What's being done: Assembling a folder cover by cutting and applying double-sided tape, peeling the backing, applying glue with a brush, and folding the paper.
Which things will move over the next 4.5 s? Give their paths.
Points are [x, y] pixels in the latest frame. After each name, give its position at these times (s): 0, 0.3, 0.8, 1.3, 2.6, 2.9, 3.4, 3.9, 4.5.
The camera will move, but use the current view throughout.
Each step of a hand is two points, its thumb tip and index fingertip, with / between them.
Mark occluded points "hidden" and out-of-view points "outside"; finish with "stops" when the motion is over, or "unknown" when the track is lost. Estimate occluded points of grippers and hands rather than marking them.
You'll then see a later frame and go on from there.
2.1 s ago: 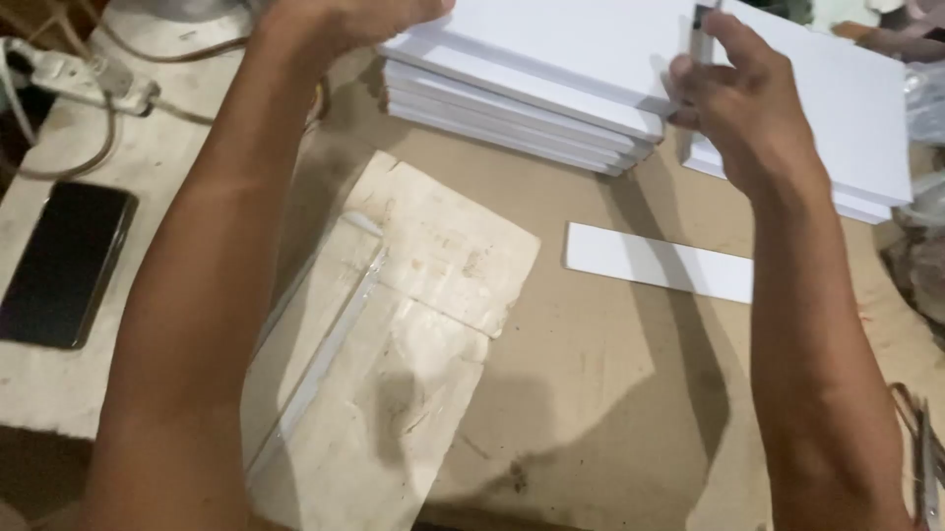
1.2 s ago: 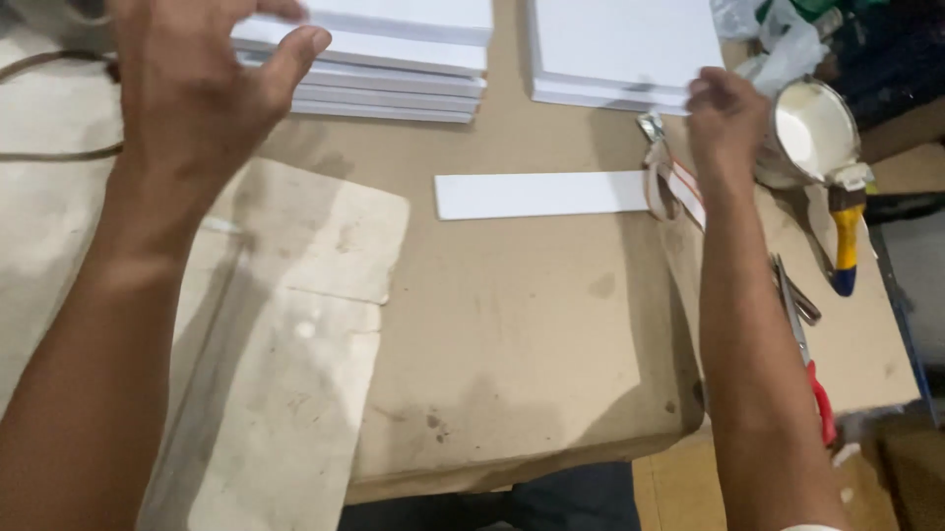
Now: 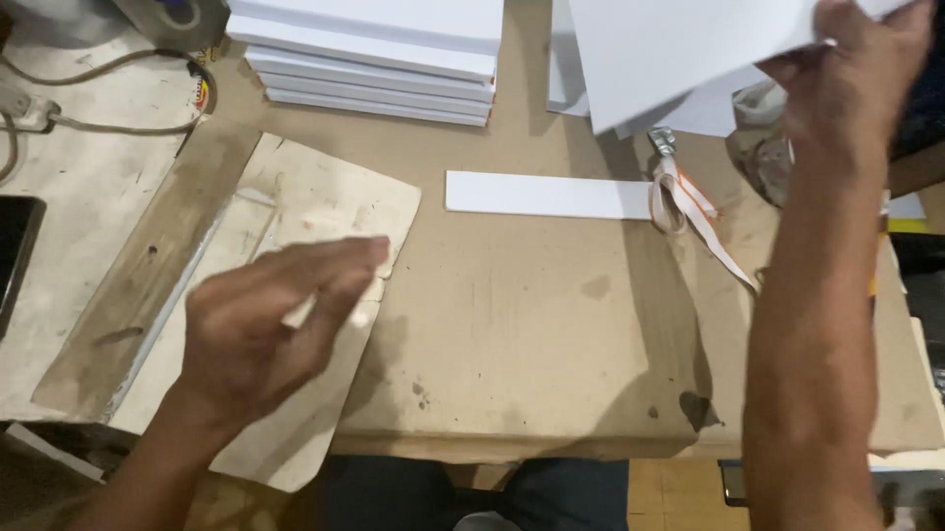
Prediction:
white paper block with pencil mark: [701, 44] [787, 165] [592, 394] [564, 401] [549, 371] stops
white ribbon tape with orange edge: [687, 207] [687, 207] [687, 207] [687, 207] [689, 297] [679, 304] [671, 305] [672, 302] [669, 313]
scissors with red and black handles: [813, 408] [813, 408] [813, 408] [813, 408] [813, 408] [813, 408] [813, 408] [802, 410] [776, 498]
left hand: [364, 280]/[376, 257] [463, 285]/[442, 199] [506, 380]/[510, 330] [482, 499]/[478, 438] [683, 492]/[729, 497] [704, 500]/[703, 503] [726, 526]/[715, 516] [713, 498]/[715, 506] outside/[692, 516]
right hand: [811, 15]/outside outside [562, 338]/[518, 283] [691, 487]/[702, 447] [711, 485]/[707, 440] [702, 513]/[733, 479] [716, 486]/[735, 456] [780, 463]/[806, 442] [694, 506]/[696, 503]

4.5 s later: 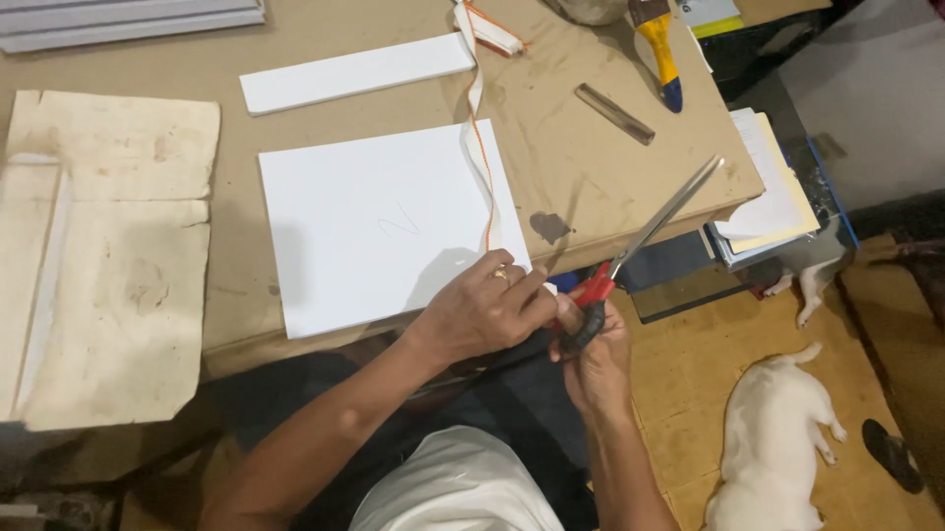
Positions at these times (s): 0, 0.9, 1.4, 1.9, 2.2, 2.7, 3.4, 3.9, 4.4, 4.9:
white ribbon tape with orange edge: [475, 133] [467, 142] [463, 146] [465, 145] [466, 143] [465, 144] [462, 148] stops
scissors with red and black handles: [617, 265] [558, 379] [542, 357] [541, 360] [540, 360] [541, 365] [542, 363] [540, 370] [536, 377] [529, 375]
left hand: [561, 304]/[539, 298] [537, 280]/[541, 289] [530, 289]/[535, 298] [529, 289]/[530, 302] [530, 289]/[533, 302] [528, 295]/[535, 308] [526, 290]/[531, 306] [524, 289]/[533, 305] [522, 301]/[532, 314] [511, 309]/[526, 325]
right hand: [556, 299]/[563, 299] [553, 444]/[536, 424] [523, 412]/[528, 413] [514, 411]/[531, 416] [512, 409]/[533, 421] [519, 418]/[528, 427] [517, 413]/[533, 425] [512, 419]/[538, 433] [511, 428]/[528, 444] [503, 428]/[530, 446]

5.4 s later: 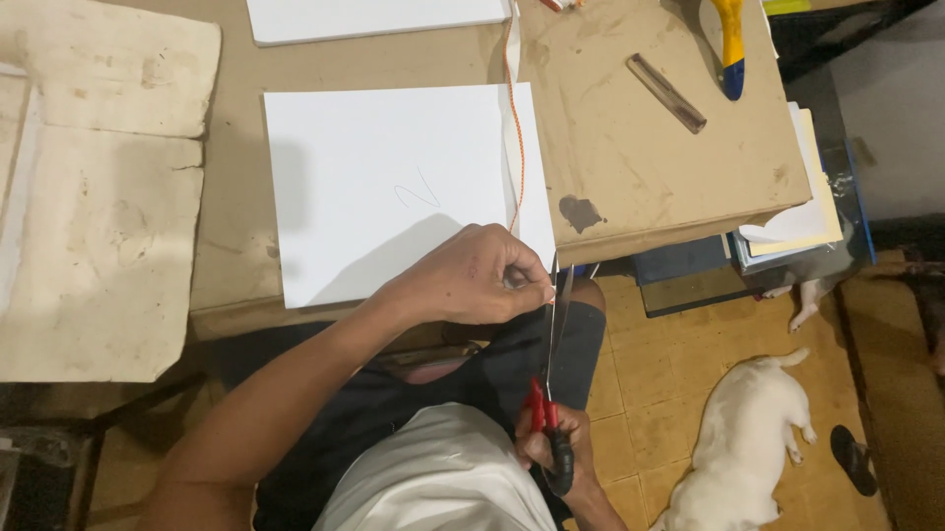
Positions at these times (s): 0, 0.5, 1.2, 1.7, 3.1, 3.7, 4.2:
white ribbon tape with orange edge: [514, 115] [514, 117] [511, 114] [511, 117] [508, 76] [571, 105] [547, 91]
scissors with red and black handles: [548, 383] [549, 373] [554, 374] [541, 373] [665, 147] stops
left hand: [534, 294]/[546, 312] [535, 296]/[551, 313] [537, 297]/[545, 311] [532, 293]/[540, 310] [554, 231]/[553, 217] [520, 276]/[539, 244] [535, 254]/[555, 233]
right hand: [522, 437]/[520, 440] [520, 427]/[525, 433] [527, 428]/[529, 434] [510, 417]/[522, 433] [556, 275]/[572, 224] [689, 200]/[678, 196] [561, 262]/[553, 253]

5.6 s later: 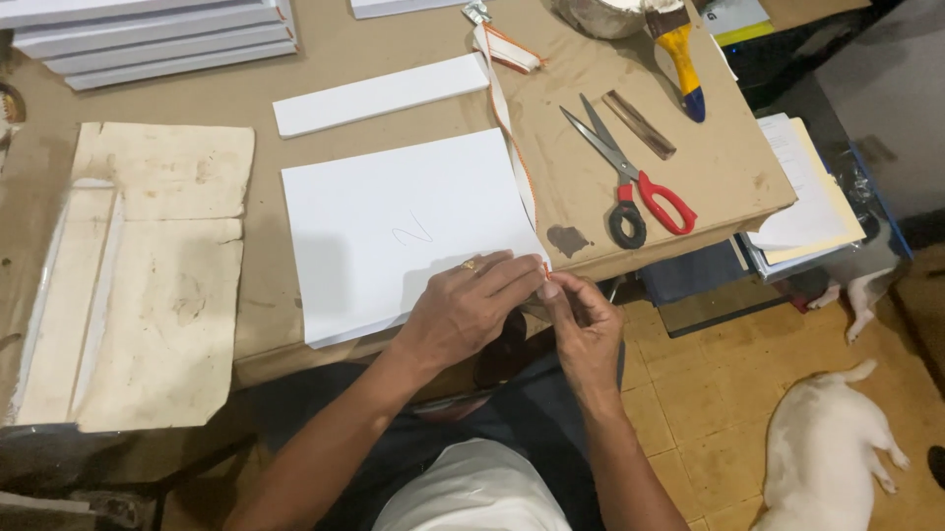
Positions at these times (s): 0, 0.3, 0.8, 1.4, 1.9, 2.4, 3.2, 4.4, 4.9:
white ribbon tape with orange edge: [511, 145] [513, 142] [515, 147] [513, 160] [513, 155] [509, 152] [513, 151] [499, 148] [490, 147]
scissors with red and black handles: [629, 173] [629, 173] [629, 173] [629, 173] [629, 173] [629, 173] [629, 173] [659, 219] [579, 391]
left hand: [530, 284]/[547, 276] [531, 286]/[548, 276] [535, 309]/[550, 276] [535, 297]/[523, 301] [536, 290]/[520, 295] [535, 294]/[522, 298] [533, 294]/[523, 304] [516, 282]/[511, 289] [495, 269]/[501, 282]
right hand: [541, 284]/[540, 274] [544, 277]/[539, 270] [555, 288]/[553, 287] [542, 296]/[536, 300] [545, 292]/[542, 291] [545, 292]/[543, 293] [549, 298]/[543, 299] [652, 281]/[677, 259] [586, 403]/[574, 426]

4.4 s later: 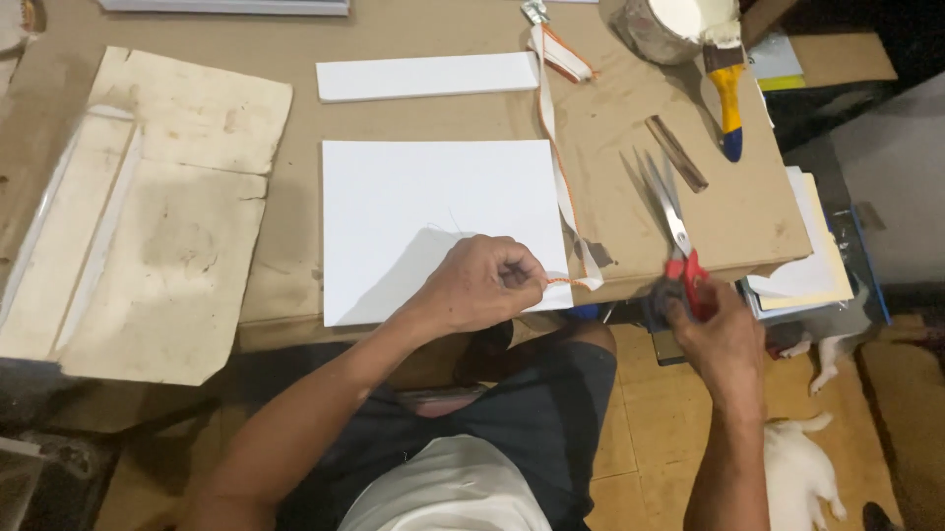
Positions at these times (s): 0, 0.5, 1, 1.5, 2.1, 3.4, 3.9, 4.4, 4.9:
scissors with red and black handles: [681, 248] [569, 404] [536, 356] [540, 350] [542, 356] [653, 210] [637, 188] stops
left hand: [548, 288]/[539, 293] [531, 271]/[533, 286] [510, 283]/[511, 295] [508, 282]/[517, 296] [510, 282]/[519, 295] [490, 264]/[501, 253] [504, 271]/[506, 264] [512, 280]/[529, 261] [506, 283]/[548, 228]
right hand: [665, 308]/[690, 290] [575, 416]/[560, 438] [531, 418]/[530, 404] [534, 412]/[537, 406] [534, 414]/[538, 413] [666, 257]/[671, 250] [633, 245]/[632, 242] [554, 273]/[542, 262] [535, 292]/[529, 283]

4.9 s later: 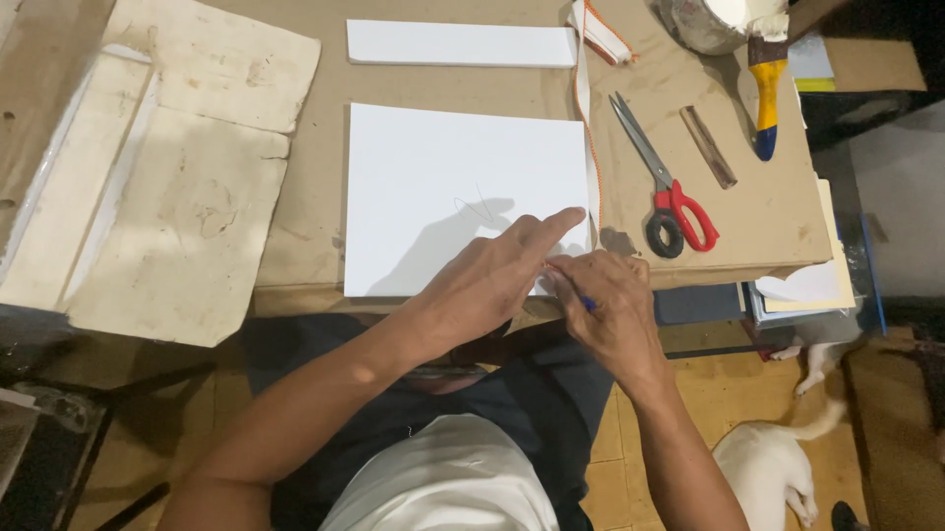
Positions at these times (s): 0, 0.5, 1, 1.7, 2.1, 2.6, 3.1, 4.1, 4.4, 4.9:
scissors with red and black handles: [664, 180] [664, 180] [664, 180] [664, 180] [664, 180] [668, 183] [686, 244] [544, 321] stops
left hand: [528, 268]/[578, 215] [552, 266]/[566, 248] [552, 266]/[567, 253] [556, 276]/[569, 258] [560, 276]/[575, 266] [553, 266]/[560, 264] [535, 236]/[540, 248] [540, 248]/[541, 261] stops
right hand: [553, 279]/[548, 270] [572, 265]/[562, 256] [575, 272]/[557, 256] [572, 277]/[557, 266] [570, 281]/[562, 271] [676, 232]/[692, 224] [675, 299]/[686, 286] [519, 379]/[522, 387] [516, 375]/[530, 394] [515, 381]/[527, 398]

